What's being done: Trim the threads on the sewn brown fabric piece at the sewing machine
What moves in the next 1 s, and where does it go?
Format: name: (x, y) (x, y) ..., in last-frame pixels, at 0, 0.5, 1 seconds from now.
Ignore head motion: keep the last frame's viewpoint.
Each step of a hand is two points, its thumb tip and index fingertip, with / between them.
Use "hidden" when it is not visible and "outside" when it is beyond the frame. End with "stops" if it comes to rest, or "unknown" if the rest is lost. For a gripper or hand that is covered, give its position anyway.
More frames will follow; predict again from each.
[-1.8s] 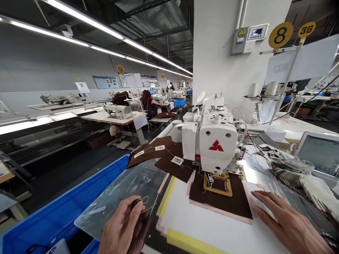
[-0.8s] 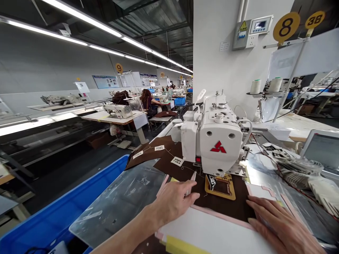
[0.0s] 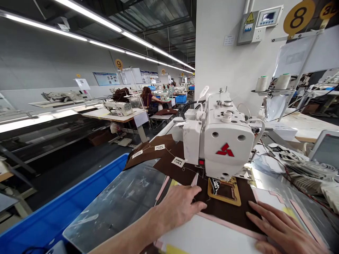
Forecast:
left hand: (205, 205)/(202, 196) (216, 186)/(209, 197) (205, 199)/(205, 204)

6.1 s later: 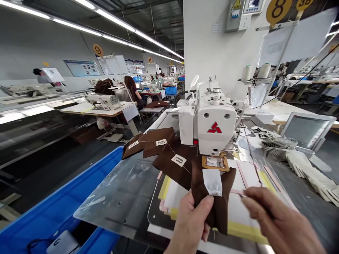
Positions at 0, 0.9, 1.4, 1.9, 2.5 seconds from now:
black thread snips: (242, 195) (229, 200) (230, 200) (235, 208) (235, 207)
left hand: (214, 193)/(211, 205) (217, 195)/(218, 220) (223, 199)/(221, 224) (221, 200)/(223, 229) (222, 207)/(225, 238)
right hand: (249, 201)/(249, 197) (226, 203)/(222, 204) (228, 203)/(225, 210) (228, 213)/(230, 221) (226, 210)/(233, 224)

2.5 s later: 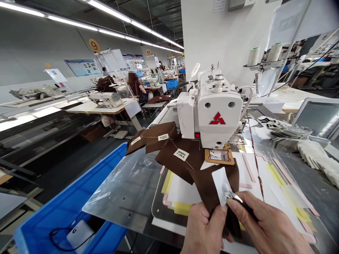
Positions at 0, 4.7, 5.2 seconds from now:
brown fabric piece: (217, 194) (228, 206) (229, 202)
left hand: (226, 202)/(229, 232) (226, 207)/(231, 231) (228, 213)/(228, 235)

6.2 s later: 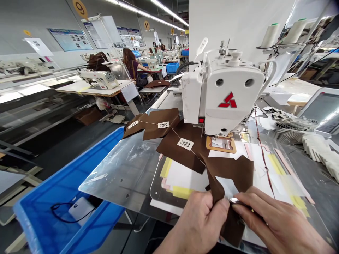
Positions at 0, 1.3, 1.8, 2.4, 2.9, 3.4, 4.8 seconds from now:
brown fabric piece: (229, 189) (230, 189) (230, 189) (231, 189) (231, 189) (229, 191) (232, 180)
black thread snips: (238, 202) (239, 203) (240, 203) (240, 206) (240, 209) (256, 204) hidden
left hand: (226, 199)/(220, 224) (226, 198)/(218, 219) (227, 199)/(219, 220) (229, 205)/(222, 222) (228, 204)/(221, 223) (222, 199)/(218, 220) (258, 227)/(249, 207)
right hand: (240, 210)/(233, 208) (241, 212)/(235, 206) (242, 212)/(234, 207) (244, 214)/(236, 212) (239, 210)/(230, 202) (250, 211)/(247, 198) unknown

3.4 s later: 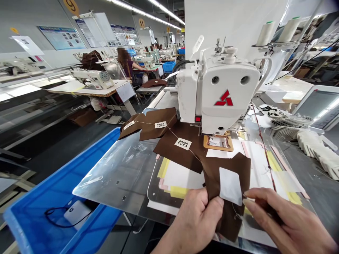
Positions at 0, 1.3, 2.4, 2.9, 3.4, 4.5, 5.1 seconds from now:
brown fabric piece: (227, 189) (229, 179) hidden hidden (270, 178) stops
black thread snips: (254, 202) hidden hidden hidden (265, 213) (247, 187) (243, 190)
white printed brand label: hidden (209, 183) (200, 175) (188, 177) (215, 192) (214, 199) (211, 204)
left hand: (221, 198)/(216, 219) (256, 227)/(247, 206) (208, 192)/(204, 202) (185, 174)/(188, 190) (214, 184)/(211, 201) (214, 199)/(209, 205) (212, 204)/(206, 211)

